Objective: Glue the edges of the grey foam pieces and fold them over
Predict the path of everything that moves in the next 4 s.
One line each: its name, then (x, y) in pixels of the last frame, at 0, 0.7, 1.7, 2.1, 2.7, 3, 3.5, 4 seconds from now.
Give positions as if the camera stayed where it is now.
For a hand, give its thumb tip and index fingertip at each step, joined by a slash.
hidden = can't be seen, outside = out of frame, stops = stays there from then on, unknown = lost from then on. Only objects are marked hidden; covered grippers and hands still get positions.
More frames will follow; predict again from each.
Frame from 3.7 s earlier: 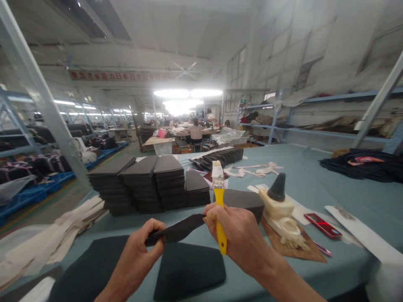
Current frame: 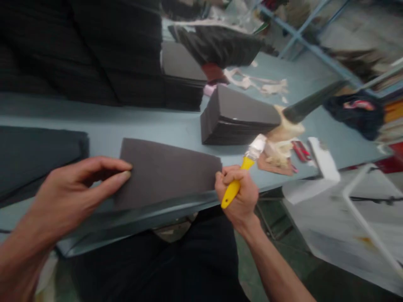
yellow-handled glue brush: (243, 171) (230, 166) (229, 167) (228, 166) stops
right hand: (219, 175)/(223, 186) (210, 172)/(217, 177) (212, 172)/(219, 177) (210, 171)/(217, 177) stops

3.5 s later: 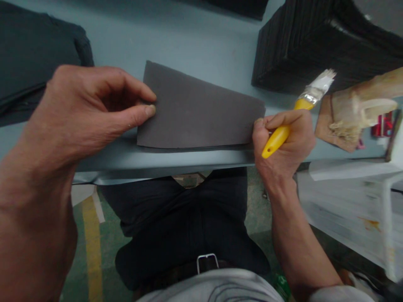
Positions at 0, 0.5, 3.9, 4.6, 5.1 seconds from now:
yellow-handled glue brush: (298, 113) (299, 112) (286, 115) (269, 121) (264, 122)
grey foam piece: (199, 112) (199, 111) (193, 113) (193, 118) (197, 118)
left hand: (157, 110)/(154, 96) (156, 112)/(155, 98) (154, 108)/(145, 97) (147, 110)/(152, 106) (167, 104)/(160, 95)
right hand: (259, 122)/(269, 128) (258, 121)/(268, 128) (252, 132)/(251, 134) (246, 130)/(240, 135) (246, 127)/(239, 134)

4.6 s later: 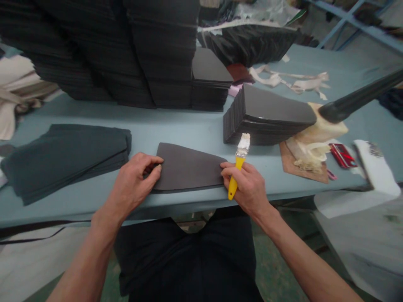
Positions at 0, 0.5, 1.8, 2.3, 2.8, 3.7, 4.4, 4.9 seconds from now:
yellow-handled glue brush: (239, 166) (237, 167) (216, 167) (218, 168) (219, 167) stops
left hand: (160, 167)/(163, 163) (171, 163)/(168, 157) (188, 166)/(182, 148) (180, 163)/(175, 147) (94, 159)/(107, 182) (49, 216)/(49, 245) (83, 202)/(87, 206) (96, 166)/(109, 177)
right hand: (226, 173)/(222, 177) (226, 171)/(222, 176) (206, 175)/(200, 170) (206, 177)/(200, 173) stops

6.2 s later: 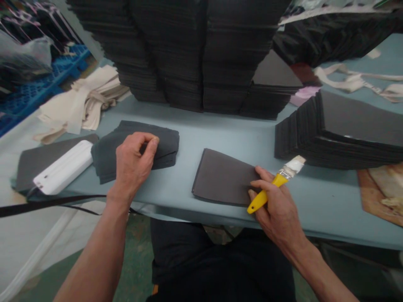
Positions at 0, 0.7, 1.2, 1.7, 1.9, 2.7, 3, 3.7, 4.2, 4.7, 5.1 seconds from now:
yellow-handled glue brush: (276, 184) (276, 183) (280, 181) (281, 182) (283, 181) (282, 179) (281, 178) (269, 190) (258, 202) hidden hidden
dark grey-green fabric piece: (123, 143) (129, 149) (138, 151) (212, 182) (214, 181) (217, 181) (215, 179) (197, 180) (211, 201) hidden hidden
left hand: (156, 141)/(156, 145) (162, 150)/(162, 150) (151, 143)/(151, 146) (178, 176)/(173, 161) (170, 177)/(164, 168) (193, 201)/(193, 178) (186, 190)/(190, 176) (173, 183)/(181, 167) (181, 185)/(193, 165) (217, 213)/(204, 166) (186, 173)/(225, 179)
right hand: (250, 192)/(249, 186) (250, 191)/(250, 185) (251, 190)/(253, 183) (259, 186)/(259, 182) (257, 186)/(257, 182) (256, 185)/(257, 181) (257, 184)/(258, 181) (236, 197)/(243, 195) (220, 204)/(237, 204) (283, 164)/(319, 156) unknown

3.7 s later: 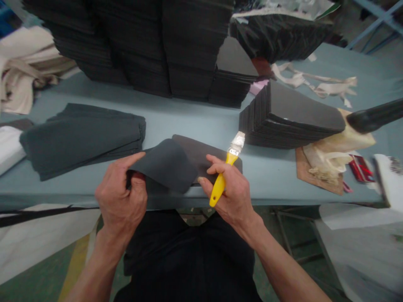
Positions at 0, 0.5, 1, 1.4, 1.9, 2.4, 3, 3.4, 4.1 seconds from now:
yellow-handled glue brush: (227, 168) (213, 176) (270, 106) hidden (284, 145) (280, 157) (272, 156) (267, 153) (261, 158)
dark grey-green fabric piece: (161, 165) (161, 173) hidden (206, 202) (203, 167) (200, 159) (206, 165) stops
left hand: (135, 170)/(145, 154) (133, 165)/(149, 145) (168, 187)/(166, 149) (139, 154)/(188, 161) (170, 160)/(165, 157) (168, 153)/(162, 139) (172, 158)/(166, 157) (175, 161)/(166, 165) (176, 161)/(167, 165)
right hand: (200, 178)/(206, 175) (180, 183)/(195, 181) (208, 125)/(235, 115) unknown

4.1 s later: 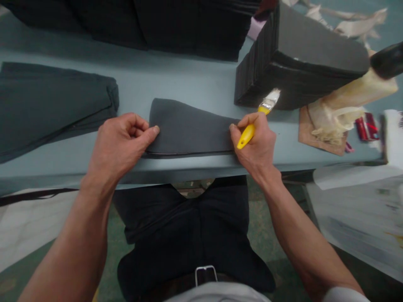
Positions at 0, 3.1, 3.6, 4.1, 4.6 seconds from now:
yellow-handled glue brush: (258, 118) (263, 118) (265, 122) stops
left hand: (158, 130)/(149, 137) (159, 131)/(149, 133) (158, 130)/(148, 137) (156, 131)/(149, 138) (146, 126)/(145, 134)
right hand: (234, 127)/(240, 127) (234, 128)/(243, 130) (236, 132)/(246, 133) stops

